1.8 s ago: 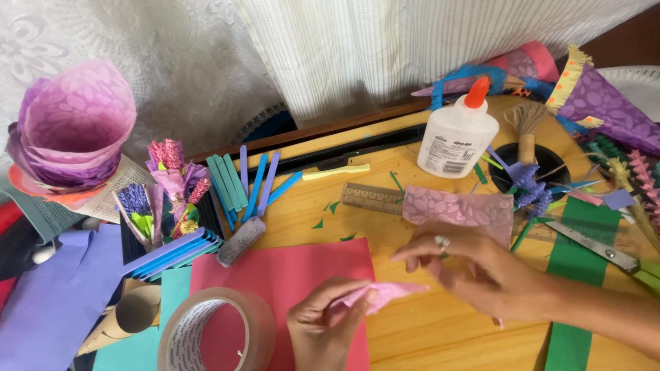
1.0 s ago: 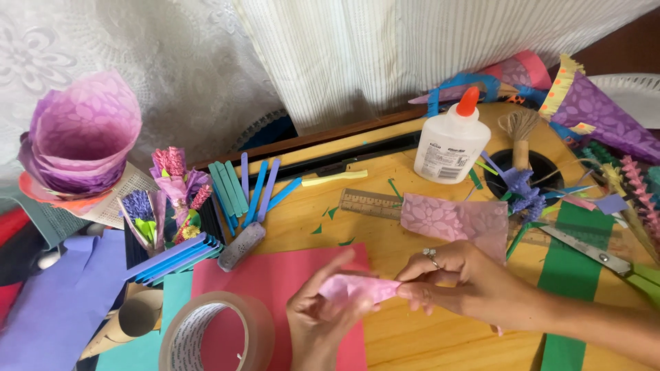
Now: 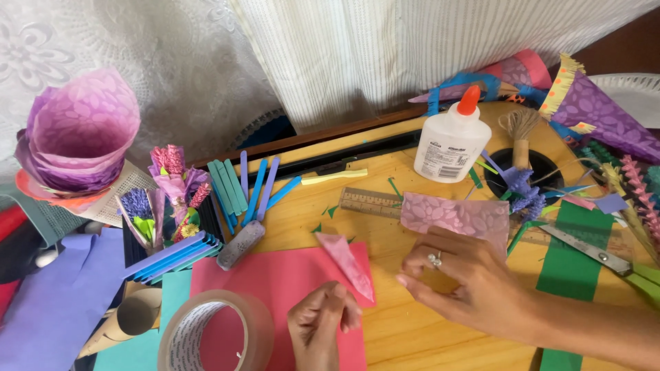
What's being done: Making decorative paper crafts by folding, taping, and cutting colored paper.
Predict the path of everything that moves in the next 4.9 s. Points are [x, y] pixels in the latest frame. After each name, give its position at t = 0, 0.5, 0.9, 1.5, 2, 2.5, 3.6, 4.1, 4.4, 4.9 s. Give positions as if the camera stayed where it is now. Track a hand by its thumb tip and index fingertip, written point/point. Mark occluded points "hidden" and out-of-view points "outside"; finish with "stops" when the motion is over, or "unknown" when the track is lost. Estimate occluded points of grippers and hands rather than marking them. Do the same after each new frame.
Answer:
small pink patterned paper cone: [345, 262] [339, 264] [350, 254] [361, 258] [388, 277] [399, 282] [401, 275] [402, 277] [408, 267] [403, 283]
left hand: [338, 290]/[357, 312] [341, 292]/[310, 255] [347, 292]/[321, 256] [364, 289]/[327, 247] [373, 304]/[351, 267] [384, 310]/[380, 279] [388, 311]/[392, 296] [390, 312]/[397, 301] [393, 311]/[404, 317] [420, 332]/[404, 304]
right hand: [399, 275]/[410, 279] [389, 304]/[365, 286] [387, 305]/[366, 270] [395, 311]/[371, 303] [399, 303]/[389, 267] [400, 304]/[390, 302] [409, 293]/[398, 289] [402, 291]/[407, 295] [412, 263]/[407, 275] [401, 291]/[396, 292]

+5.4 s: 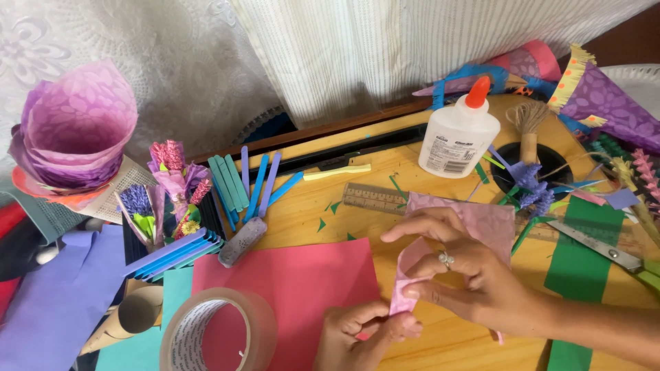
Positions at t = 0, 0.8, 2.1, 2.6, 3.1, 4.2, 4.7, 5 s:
small pink patterned paper cone: [408, 278] [405, 353] [387, 287] [390, 280] [379, 264] [370, 280] [368, 276] [370, 282]
left hand: [411, 314]/[417, 321] [400, 360]/[411, 343] [371, 292]/[371, 277] [392, 302]/[353, 242] [388, 297]/[377, 281] [371, 284]/[378, 274] [368, 282]/[374, 284] [366, 281]/[369, 278]
right hand: [409, 288]/[403, 295] [406, 368]/[402, 352] [427, 310]/[414, 305] [428, 290]/[413, 297] [394, 303]/[379, 276] [404, 278]/[401, 277] [410, 262]/[403, 262] [414, 259]/[395, 257]

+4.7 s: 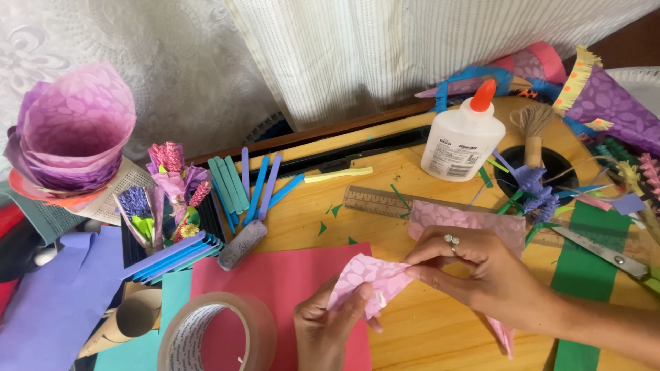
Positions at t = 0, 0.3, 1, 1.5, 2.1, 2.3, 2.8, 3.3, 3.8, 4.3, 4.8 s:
small pink patterned paper cone: [369, 283] [371, 290] [375, 301] [375, 302] [365, 293] [376, 298] [376, 310] [366, 293] [367, 289] [385, 297] [393, 308]
left hand: [369, 289]/[375, 291] [367, 288]/[370, 284] [369, 301]/[373, 285] [370, 300]/[373, 284] [385, 303]/[370, 272] [391, 307]/[372, 271] [395, 317]/[379, 282] [383, 301]/[347, 262] [380, 297]/[353, 270] [395, 308]/[388, 287] [402, 317]/[401, 301]
right hand: [412, 270]/[405, 270] [416, 267]/[397, 265] [416, 301]/[389, 284] [414, 304]/[392, 294] [406, 312]/[381, 287] [408, 300]/[392, 282] [403, 313]/[408, 314] [406, 287]/[400, 284] [411, 286]/[397, 274] [417, 275]/[410, 277] [404, 307]/[395, 289]

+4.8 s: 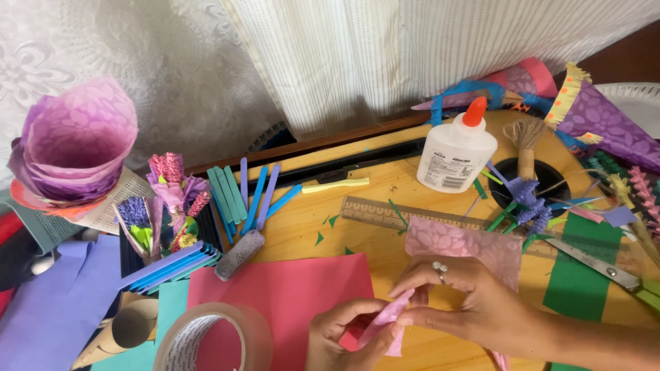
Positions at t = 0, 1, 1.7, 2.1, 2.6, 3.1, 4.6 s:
small pink patterned paper cone: [389, 318] [384, 327] [394, 293] [393, 293] [409, 291] [410, 295] [407, 312]
left hand: [397, 327]/[396, 311] [388, 319]/[385, 324] [396, 329]/[374, 277] [373, 313]/[366, 289] [378, 316]/[378, 298] [385, 325]/[386, 297] [423, 362]/[416, 295]
right hand: [399, 317]/[390, 299] [400, 336]/[395, 316] [427, 280]/[412, 271] [426, 280]/[422, 264] [404, 305]/[417, 312] [401, 325]/[381, 311] [407, 347]/[405, 332]

